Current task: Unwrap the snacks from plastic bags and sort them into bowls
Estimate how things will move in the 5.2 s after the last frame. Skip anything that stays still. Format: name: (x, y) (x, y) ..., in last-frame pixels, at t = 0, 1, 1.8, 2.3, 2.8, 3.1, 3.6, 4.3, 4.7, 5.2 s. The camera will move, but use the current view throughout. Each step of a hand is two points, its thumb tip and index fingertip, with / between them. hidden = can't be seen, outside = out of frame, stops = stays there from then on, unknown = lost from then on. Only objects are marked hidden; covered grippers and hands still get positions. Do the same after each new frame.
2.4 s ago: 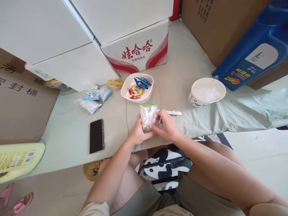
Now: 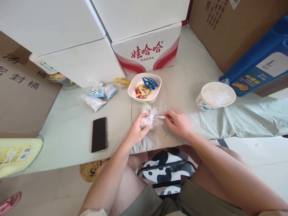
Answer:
green-edged cracker packs: (147, 116) (147, 116) (147, 116) (147, 116) (150, 116) (151, 117) (151, 118) (153, 117) stops
clear plastic wrap: (151, 117) (151, 117) (152, 116) (151, 116) (154, 116) (157, 118) (153, 116) (155, 115) (156, 117) (155, 118)
white utility knife: (166, 118) (163, 122) (163, 121) (166, 119) (173, 118) (188, 116) (166, 127) (171, 125) (170, 124) (179, 119)
left hand: (149, 125)/(149, 117) (149, 126)/(149, 117) (148, 126)/(149, 117) (148, 125)/(148, 116) (151, 127)/(152, 118) (152, 128)/(153, 118) (155, 128)/(149, 112) (154, 127)/(150, 113) (153, 127)/(155, 117) (152, 128)/(153, 119)
right hand: (167, 118)/(164, 118) (165, 121)/(163, 122) (165, 121)/(163, 121) (170, 120)/(165, 118) (174, 113)/(169, 110) (174, 111)/(173, 111) (160, 125)/(155, 121) (163, 123)/(158, 118) (164, 121)/(161, 116) (170, 113)/(170, 112)

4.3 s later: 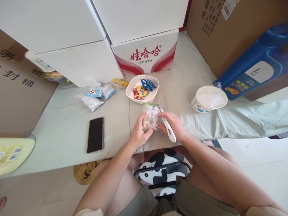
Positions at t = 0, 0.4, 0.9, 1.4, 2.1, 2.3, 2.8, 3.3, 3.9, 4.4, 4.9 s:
green-edged cracker packs: (150, 118) (150, 117) (150, 117) (148, 116) (146, 114) (144, 113) (147, 114) (149, 116) stops
white utility knife: (167, 126) (166, 126) (174, 120) (172, 127) (164, 136) (164, 136) (170, 134) (173, 129) (167, 126) (162, 124) (161, 122)
left hand: (151, 128)/(147, 114) (150, 128)/(153, 117) (149, 128)/(150, 120) (147, 121)/(147, 120) (146, 120)/(146, 118) (145, 120)/(145, 117) (147, 121)/(147, 119) (149, 123)/(150, 120) stops
right hand: (159, 124)/(155, 119) (161, 121)/(158, 117) (166, 114)/(166, 114) (162, 120)/(161, 115) (153, 130)/(152, 125) (152, 132)/(151, 125) (157, 127)/(155, 125) (162, 121)/(160, 120) (163, 119)/(159, 117) (166, 120)/(158, 115) (157, 126)/(152, 120)

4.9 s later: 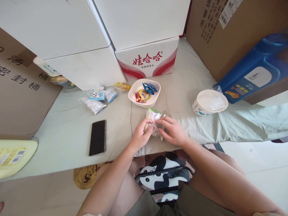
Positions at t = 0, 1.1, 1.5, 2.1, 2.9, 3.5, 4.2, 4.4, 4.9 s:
green-edged cracker packs: (153, 119) (155, 120) (155, 121) (154, 122) (148, 118) (155, 126) (158, 122) (155, 120) (159, 118)
clear plastic wrap: (154, 123) (157, 124) (157, 124) (157, 123) (152, 119) (156, 132) (161, 128) (159, 125) (157, 124)
left hand: (152, 127)/(153, 123) (153, 128)/(151, 118) (154, 130)/(153, 119) (155, 130)/(154, 121) (149, 123)/(144, 115) (154, 129)/(150, 117) (157, 123)/(153, 116) (151, 119)/(148, 114) (149, 119)/(149, 121)
right hand: (159, 129)/(154, 123) (161, 127)/(161, 125) (159, 128)/(159, 127) (160, 129)/(159, 128) (159, 134)/(156, 134) (164, 121)/(168, 108) (168, 121)/(169, 108) (171, 121)/(168, 119) (157, 129)/(162, 112)

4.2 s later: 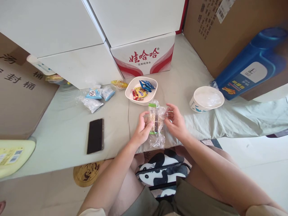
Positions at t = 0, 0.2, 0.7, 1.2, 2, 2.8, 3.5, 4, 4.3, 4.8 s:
green-edged cracker packs: (154, 119) (152, 117) (155, 115) (153, 123) (142, 130) (136, 92) (140, 94) stops
clear plastic wrap: (158, 125) (156, 123) (153, 121) (154, 113) hidden (121, 119) (128, 129) (152, 124) (147, 122) (147, 122)
left hand: (153, 121)/(149, 114) (147, 117)/(145, 112) (145, 117)/(146, 119) (147, 114)/(148, 117) unknown
right hand: (164, 118)/(165, 105) (167, 119)/(164, 116) (154, 127)/(158, 110) (148, 134)/(155, 111) (141, 139)/(135, 132) (135, 100)/(133, 87) (129, 122)/(134, 119) (156, 110)/(158, 112) (162, 109)/(162, 107) (163, 109)/(163, 106)

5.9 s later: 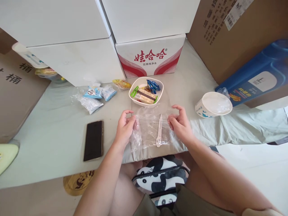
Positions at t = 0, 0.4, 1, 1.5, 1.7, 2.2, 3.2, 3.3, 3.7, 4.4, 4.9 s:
clear plastic wrap: (152, 127) (154, 129) (151, 121) (155, 119) (161, 122) (171, 124) (184, 159) (184, 162) (176, 141) (168, 134) (169, 128)
left hand: (138, 116)/(134, 114) (139, 118)/(137, 114) (132, 121)/(123, 106) (132, 117)/(129, 111) (135, 117)/(133, 111) (143, 123)/(144, 115) (157, 124)/(150, 130) (153, 120)/(152, 127) (156, 131)/(173, 127) (166, 130)/(161, 126) (160, 128)/(157, 126)
right hand: (168, 117)/(170, 109) (172, 117)/(169, 115) (176, 114)/(174, 108) (180, 125)/(179, 110) (184, 127)/(182, 117) (203, 131)/(204, 135) (186, 148)/(174, 136) (177, 160)/(172, 150) (176, 137)/(180, 139) (174, 134)/(175, 131) (182, 132)/(175, 128)

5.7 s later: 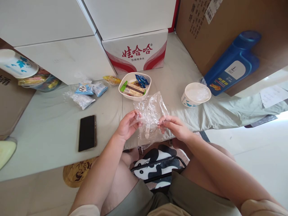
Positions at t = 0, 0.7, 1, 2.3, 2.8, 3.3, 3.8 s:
clear plastic wrap: (151, 119) (153, 120) (153, 120) (152, 126) (159, 130) (157, 124) (155, 127)
left hand: (137, 113)/(139, 115) (142, 115)/(143, 117) (142, 115)/(144, 117) (144, 117)/(137, 120) (150, 123)/(142, 107) (150, 123)/(150, 120) (138, 116)/(140, 123)
right hand: (161, 123)/(160, 127) (171, 114)/(161, 128) (174, 111)/(161, 127) (164, 119)/(161, 123) (161, 120)/(165, 114) (158, 121)/(160, 123) (171, 112)/(164, 123)

